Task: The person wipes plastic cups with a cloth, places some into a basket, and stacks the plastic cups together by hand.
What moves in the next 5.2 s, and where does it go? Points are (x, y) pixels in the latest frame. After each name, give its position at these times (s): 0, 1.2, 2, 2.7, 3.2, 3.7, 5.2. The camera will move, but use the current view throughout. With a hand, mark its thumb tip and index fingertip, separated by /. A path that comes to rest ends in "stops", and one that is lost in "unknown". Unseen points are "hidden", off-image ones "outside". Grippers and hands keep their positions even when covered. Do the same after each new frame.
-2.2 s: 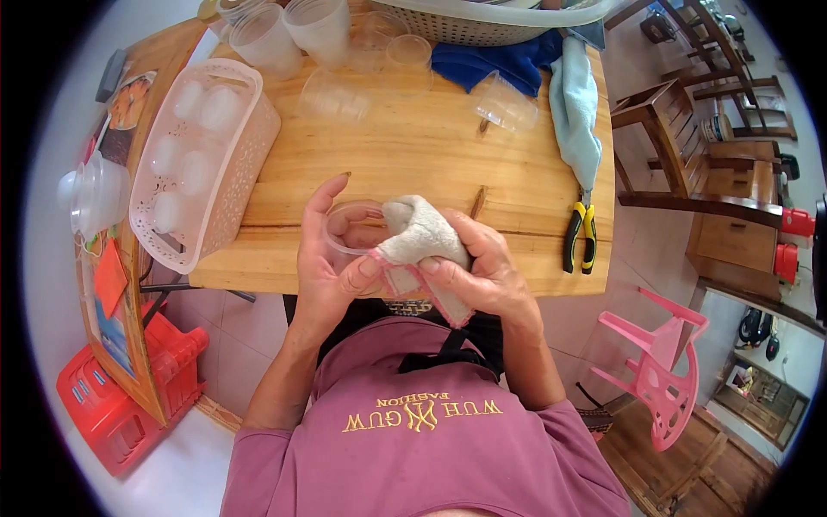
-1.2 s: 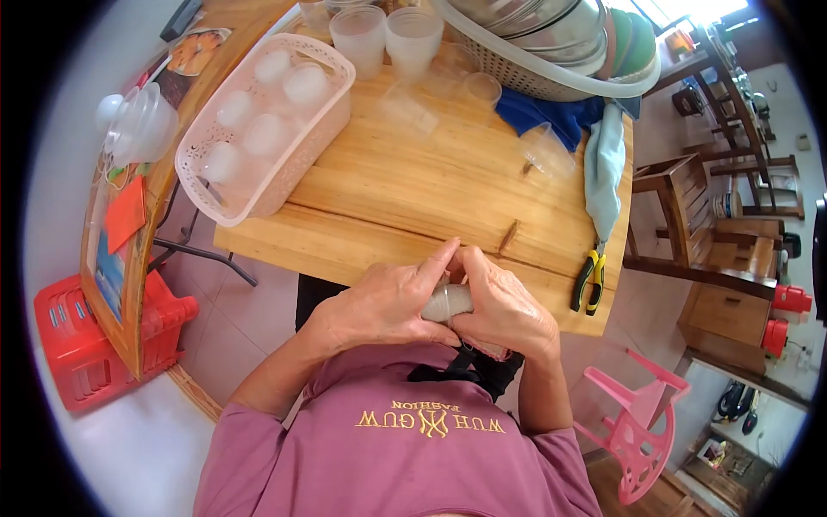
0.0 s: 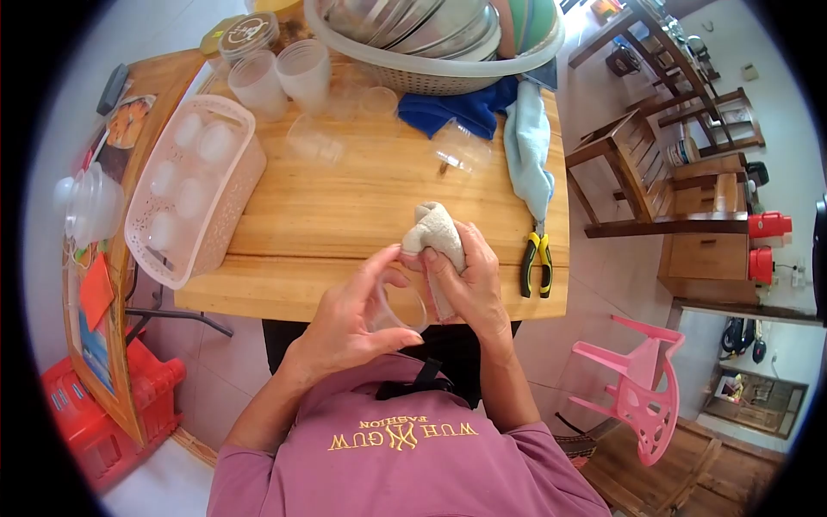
beige cloth with pink trim: (435, 243) (451, 230) (426, 235) (421, 238) (420, 238) (419, 237) (453, 224)
clear plastic cup: (395, 304) (343, 241) (308, 227) (148, 123) (150, 121) hidden hidden
clear plastic cup: (315, 141) (315, 141) (315, 141) (315, 141) (315, 141) (315, 141) (367, 248)
left hand: (421, 346)/(399, 254) (346, 266)/(313, 216) (318, 268)/(272, 220) (153, 124)/(129, 98) (165, 114)/(144, 94) (171, 115)/(154, 96) (338, 243)/(342, 242)
right hand: (430, 251)/(437, 223) (447, 233)/(453, 208) (421, 238)/(428, 218) (417, 244)/(426, 217) (416, 244)/(425, 217) (418, 240)/(424, 218) (444, 240)/(448, 209)

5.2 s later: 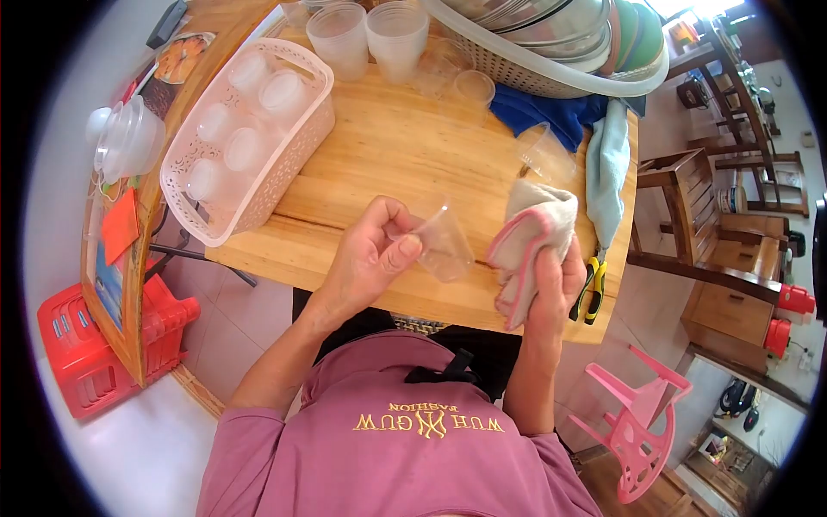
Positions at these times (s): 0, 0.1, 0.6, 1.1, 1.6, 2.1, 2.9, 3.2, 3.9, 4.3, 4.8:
beige cloth with pink trim: (534, 239) (484, 246) (517, 237) (435, 288) (432, 280) (429, 272) (466, 245) (448, 250) (455, 256) (458, 257) (490, 239)
clear plastic cup: (435, 242) (432, 235) (410, 249) (406, 279) (403, 279) (407, 271) (405, 241) (401, 238) (404, 250) (414, 239) (411, 246)
left hand: (413, 236)/(411, 230) (430, 240)/(434, 219) (397, 244)/(410, 193) (427, 316)/(435, 255) (433, 317)/(427, 253) (435, 307)/(427, 247) (362, 197)/(419, 198) (354, 190)/(397, 185) (379, 212)/(414, 203) (399, 236)/(416, 209) (407, 257)/(421, 215)
right hand: (523, 255)/(529, 221) (477, 269)/(506, 214) (509, 245)/(531, 214) (464, 314)/(443, 281) (440, 293)/(441, 267) (432, 279)/(439, 258) (459, 257)/(478, 218) (437, 264)/(459, 222) (449, 267)/(465, 222) (448, 266)/(467, 222) (483, 241)/(496, 214)

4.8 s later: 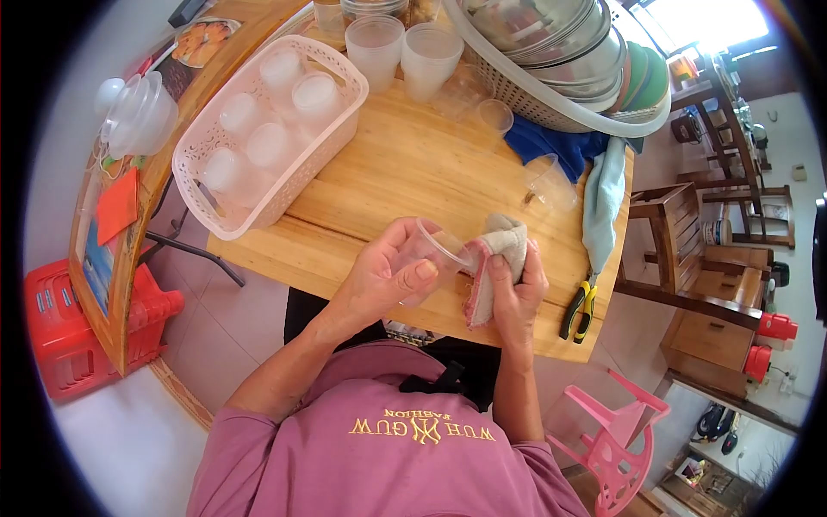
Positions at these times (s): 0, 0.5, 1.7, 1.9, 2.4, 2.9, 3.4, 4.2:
clear plastic cup: (430, 258) (449, 287) (376, 198) (231, 117) (192, 80) (206, 97) hidden hidden
left hand: (433, 269)/(438, 231) (461, 313)/(458, 255) (388, 244)/(351, 163) (261, 138)/(225, 81) (193, 61)/(178, 55) (233, 78)/(205, 61) (308, 111)/(299, 70) (510, 143)/(519, 103)

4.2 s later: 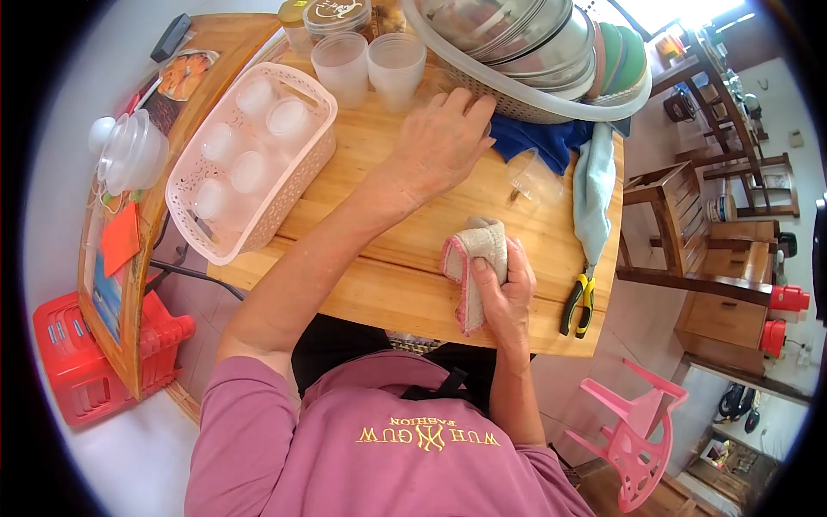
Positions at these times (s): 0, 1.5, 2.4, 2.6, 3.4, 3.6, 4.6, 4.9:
beige cloth with pink trim: (474, 262) (431, 279) (436, 273) (446, 263) (496, 241) (473, 257) (478, 260) (478, 264)
clear plastic cup: hidden (410, 258) (422, 255) (422, 248) (413, 229) (424, 244) (416, 265) (410, 258)
left hand: (484, 143)/(488, 101) (388, 220)/(407, 228) (395, 219)/(409, 222) (385, 211)/(403, 216) (390, 223)/(394, 210) (421, 250)/(420, 219) (390, 260)/(433, 244) (409, 243)/(421, 223)
right hand: (474, 258)/(485, 234) (447, 303)/(433, 273) (435, 276)/(463, 223) (455, 282)/(471, 245) (509, 264)/(521, 231) (466, 283)/(485, 225) (478, 272)/(490, 230) (472, 292)/(480, 240)

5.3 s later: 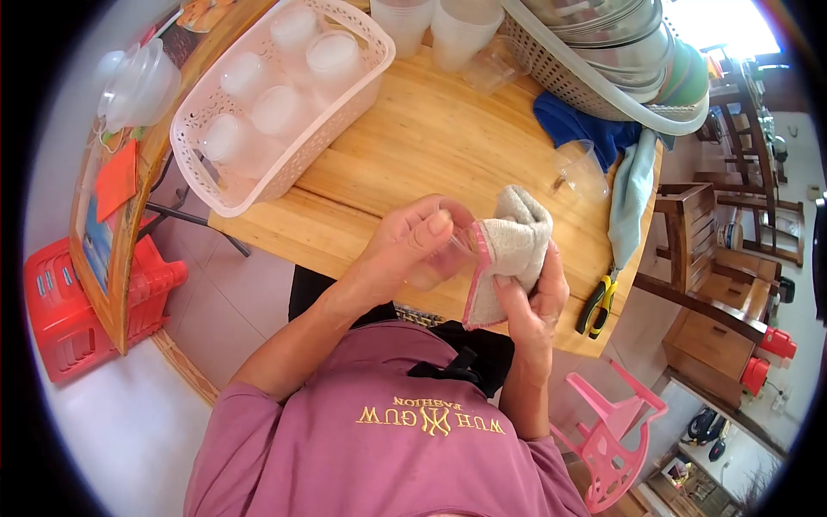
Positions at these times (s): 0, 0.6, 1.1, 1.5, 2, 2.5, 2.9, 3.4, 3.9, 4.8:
beige cloth with pink trim: (509, 248) (529, 271) (533, 232) (526, 234) (525, 234) (523, 234) (524, 232) (529, 236) stops
clear plastic cup: (439, 252) (444, 253) (446, 271) (456, 232) (400, 196) (229, 77) (240, 74) hidden hidden hidden
clear plastic cup: (495, 65) (495, 65) (495, 65) (495, 65) (495, 65) (495, 65) (495, 65) (495, 65) (507, 71) (467, 159)
left hand: (440, 221)/(471, 222) (448, 239)/(466, 230) (444, 235)/(472, 238) (472, 257)/(457, 188) (431, 230)/(398, 136) (249, 69)/(215, 35) (286, 66)/(253, 39) (483, 183)/(483, 134) (511, 101)/(492, 61) (449, 186)/(432, 138)
right hand: (498, 278)/(515, 227) (524, 307)/(531, 239) (531, 245)/(546, 213) (526, 248)/(545, 215) unknown

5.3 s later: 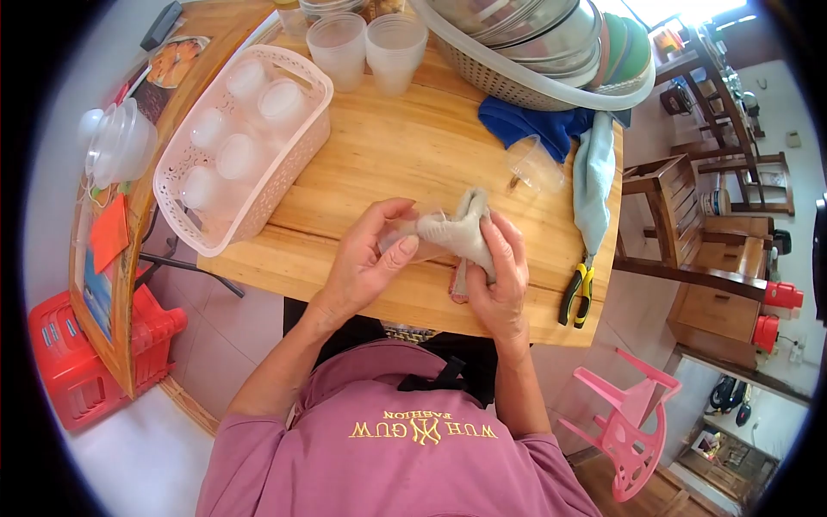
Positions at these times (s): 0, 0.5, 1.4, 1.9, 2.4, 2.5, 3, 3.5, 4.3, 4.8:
beige cloth with pink trim: (461, 238) (422, 263) (431, 250) (432, 253) (428, 254) (431, 255) (472, 244) (458, 255) (477, 263) (476, 265)
clear plastic cup: (416, 235) (395, 251) (407, 242) (405, 242) (413, 248) (414, 249) (416, 232) (408, 246) (418, 257) (420, 262)
left hand: (420, 243)/(409, 205) (367, 204)/(392, 215) (379, 195)/(401, 212) (383, 201)/(401, 220) (394, 207)/(402, 224) (394, 209)/(405, 223) (383, 201)/(401, 208) (385, 211)/(410, 219) (395, 226)/(432, 234) (430, 264)/(435, 234)
right hand: (480, 257)/(486, 217) (431, 298)/(436, 260) (441, 285)/(451, 249) (434, 272)/(456, 226) (443, 279)/(450, 240) (446, 276)/(449, 241) (495, 281)/(511, 238) (445, 280)/(463, 237) (459, 288)/(482, 246) (457, 291)/(481, 248)

